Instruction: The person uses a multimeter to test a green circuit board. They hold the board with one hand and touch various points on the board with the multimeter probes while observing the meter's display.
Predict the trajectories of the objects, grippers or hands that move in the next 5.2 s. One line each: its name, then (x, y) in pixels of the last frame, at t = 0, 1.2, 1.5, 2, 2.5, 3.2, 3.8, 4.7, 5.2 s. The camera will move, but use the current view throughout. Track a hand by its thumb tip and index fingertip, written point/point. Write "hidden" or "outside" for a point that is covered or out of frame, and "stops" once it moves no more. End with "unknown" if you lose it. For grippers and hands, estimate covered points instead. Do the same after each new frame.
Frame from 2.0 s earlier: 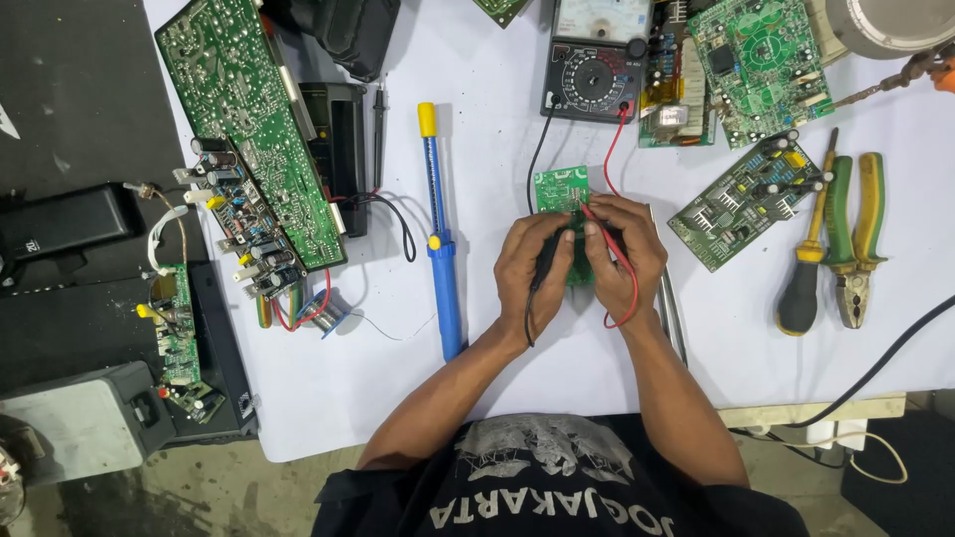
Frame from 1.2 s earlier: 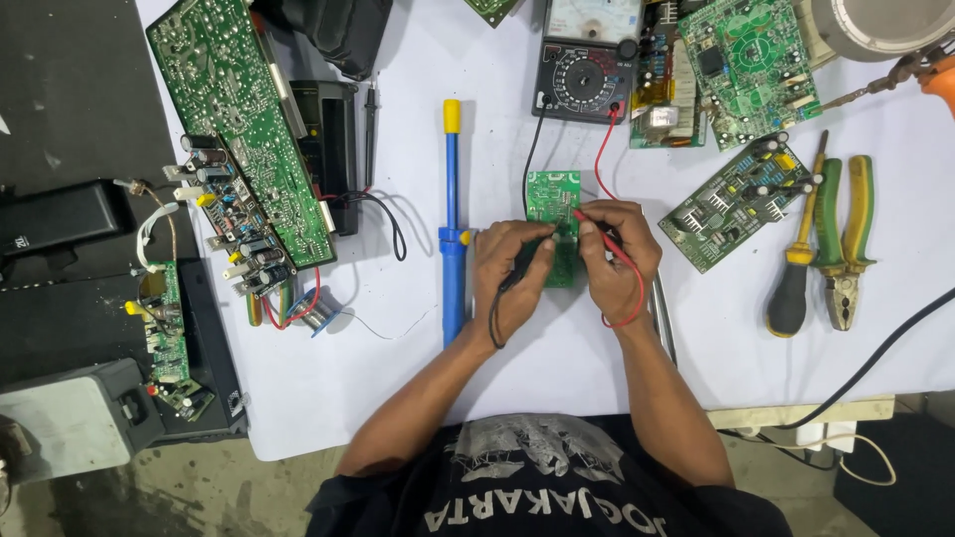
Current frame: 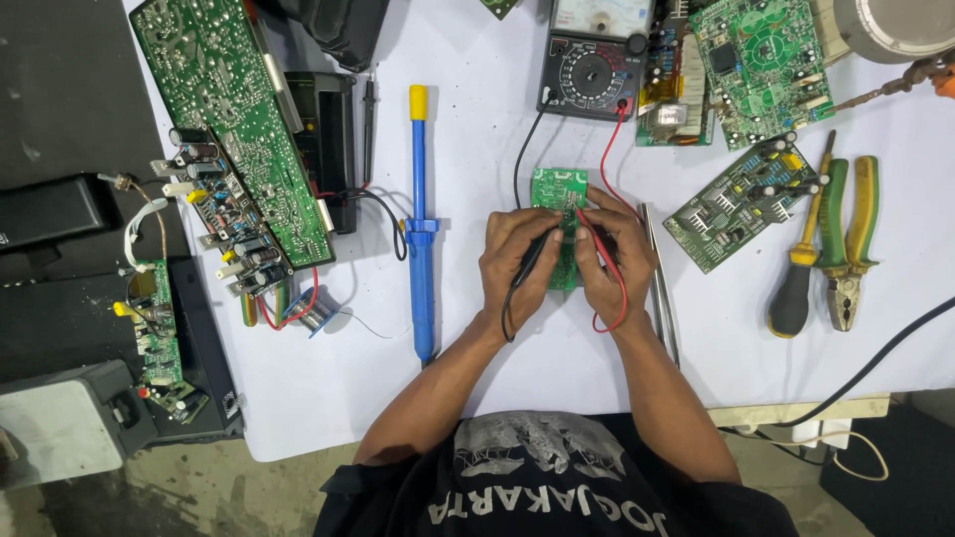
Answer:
black multimeter probe: (531, 255) (531, 254) (531, 253) (528, 258) (525, 259) (525, 261) (521, 265) stops
left hand: (559, 232)/(562, 219) (555, 229)/(560, 214) (555, 231)/(560, 218) (553, 233)/(560, 222) (553, 233)/(557, 222) (554, 236)/(559, 228) (550, 239)/(555, 235) (548, 242)/(552, 236) (543, 246)/(550, 246)

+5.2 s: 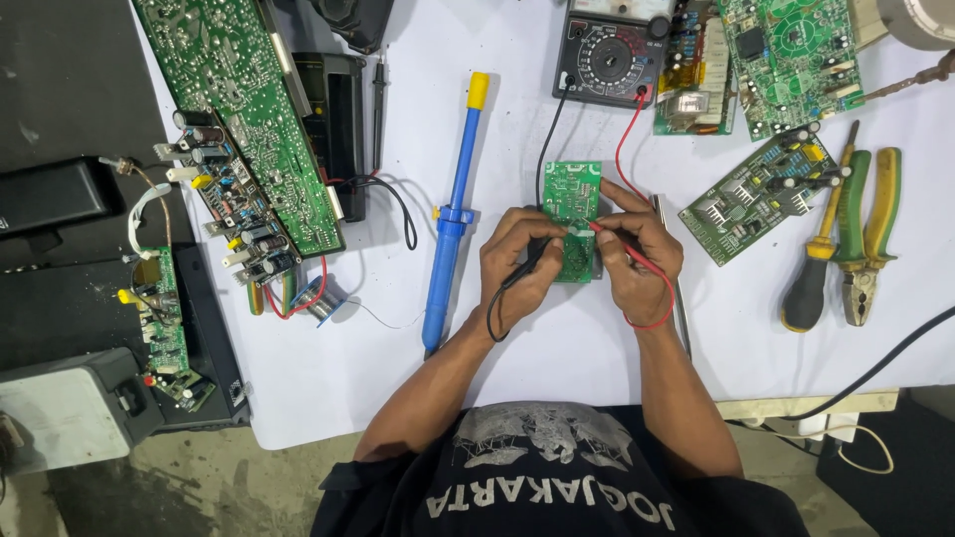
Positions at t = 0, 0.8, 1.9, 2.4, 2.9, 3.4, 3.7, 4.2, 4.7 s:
red multimeter probe: (622, 245) (608, 248) (605, 241) (605, 236) (603, 235) (594, 241) stops
left hand: (557, 236)/(565, 237) (547, 236)/(556, 235) (553, 230)/(558, 224) (555, 229)/(558, 221) (544, 225)/(547, 218) (536, 232)/(542, 232) stops
right hand: (605, 229)/(602, 228) (594, 234)/(594, 227) (588, 225)/(588, 215) (587, 219)/(588, 208) (585, 223)/(587, 209) (576, 226)/(577, 215) stops

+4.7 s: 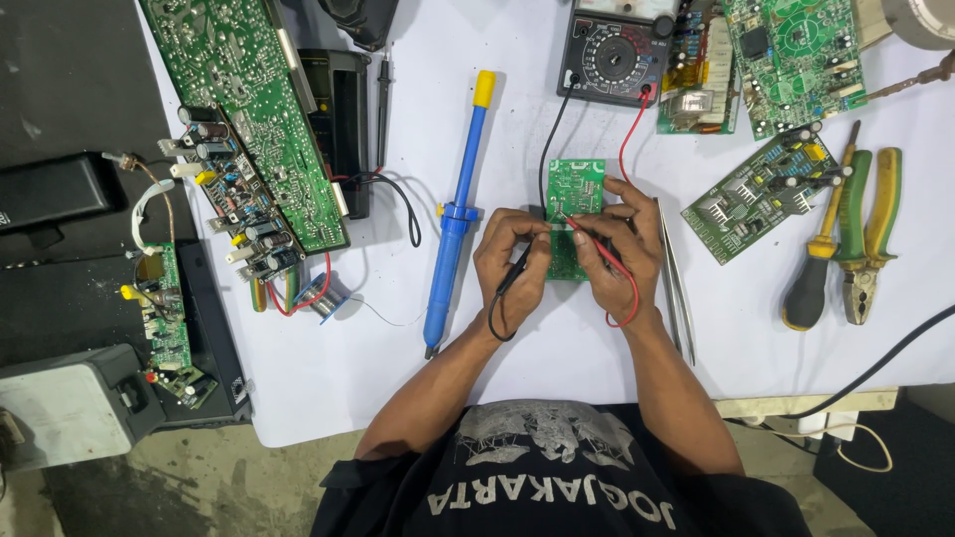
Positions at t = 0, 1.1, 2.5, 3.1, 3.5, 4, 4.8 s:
red multimeter probe: (595, 243) (610, 247) (612, 253) (610, 255) (610, 248) (615, 248) (635, 219)
black multimeter probe: (518, 264) (527, 263) (537, 266) (537, 266) (538, 262) (543, 262) (543, 239)
left hand: (540, 228)/(547, 230) (551, 234)/(559, 236) (563, 236)/(571, 236) (564, 237)/(570, 238) (567, 234)/(573, 231) (571, 232)/(576, 226) (576, 212)/(576, 201)
right hand: (580, 229)/(579, 218) (595, 233)/(594, 225) (599, 240)/(600, 230) (596, 239)/(598, 231) (595, 230)/(599, 223) (599, 228)/(602, 221) (614, 199)/(612, 196)

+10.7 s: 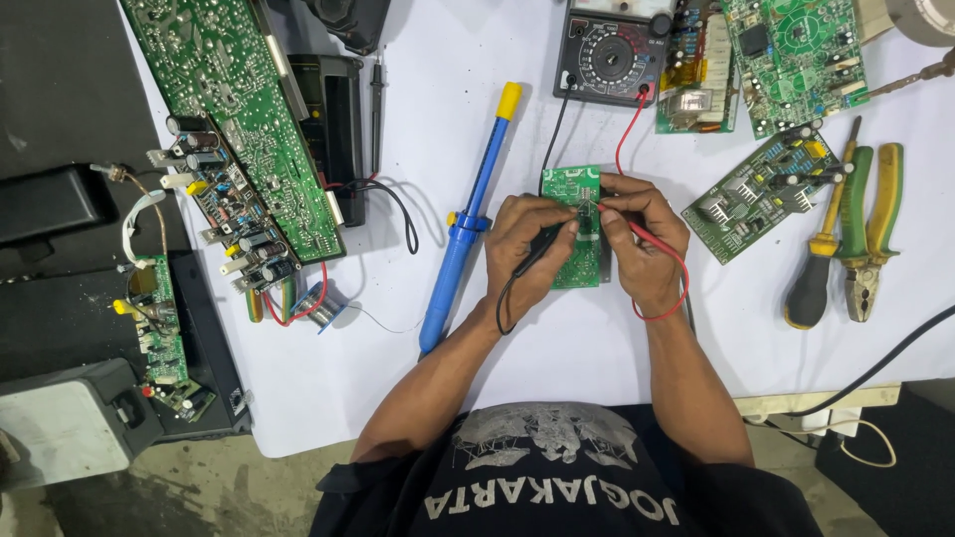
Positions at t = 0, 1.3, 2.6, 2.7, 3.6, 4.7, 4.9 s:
red multimeter probe: (631, 227) (633, 225) (631, 232) (629, 232) (622, 232) (613, 230) (611, 227)
left hand: (577, 222)/(576, 213) (574, 223)/(572, 220) (571, 226)/(570, 227) (570, 226)/(569, 229) (557, 217)/(558, 216) (561, 217)/(561, 210) (550, 210)/(550, 203)

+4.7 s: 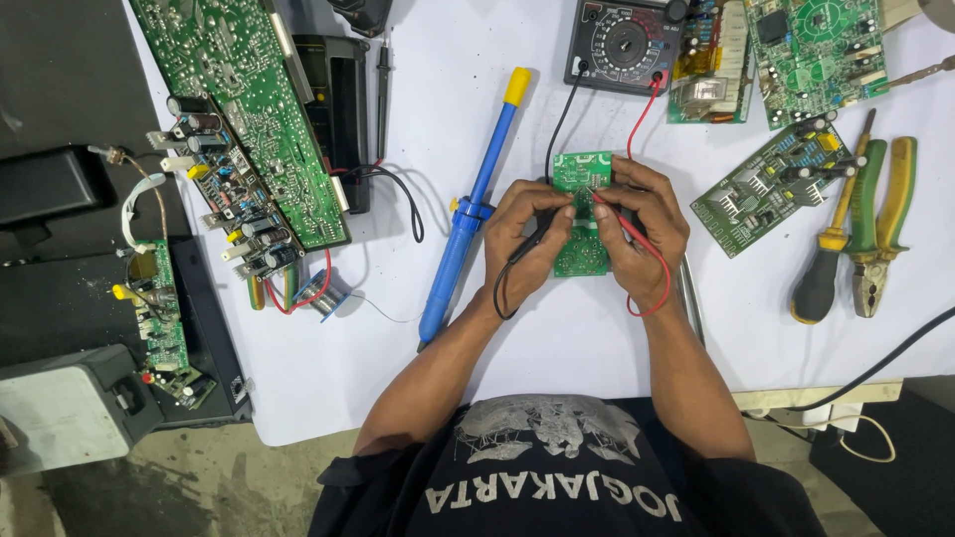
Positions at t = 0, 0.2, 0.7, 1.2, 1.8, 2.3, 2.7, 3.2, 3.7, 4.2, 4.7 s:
small green circuit board: (582, 215) (580, 214) (580, 215) (582, 217) (581, 217) (577, 221) (577, 222) (577, 226) (578, 225) (579, 227) (581, 236)
left hand: (569, 206)/(570, 200) (559, 199)/(559, 193) (563, 201)/(563, 194) (564, 201)/(564, 192) (569, 200)/(569, 191) (567, 199)/(568, 190) (552, 199)/(552, 190) (555, 203)/(555, 200) stops
right hand: (600, 203)/(602, 194) (599, 200)/(600, 186) (594, 198)/(594, 188) (598, 197)/(598, 186) (595, 187)/(595, 178) (598, 187)/(597, 178) (595, 191)/(596, 179) (590, 192)/(590, 179) (591, 192)/(590, 179) (584, 198)/(583, 185) (587, 206)/(589, 188)

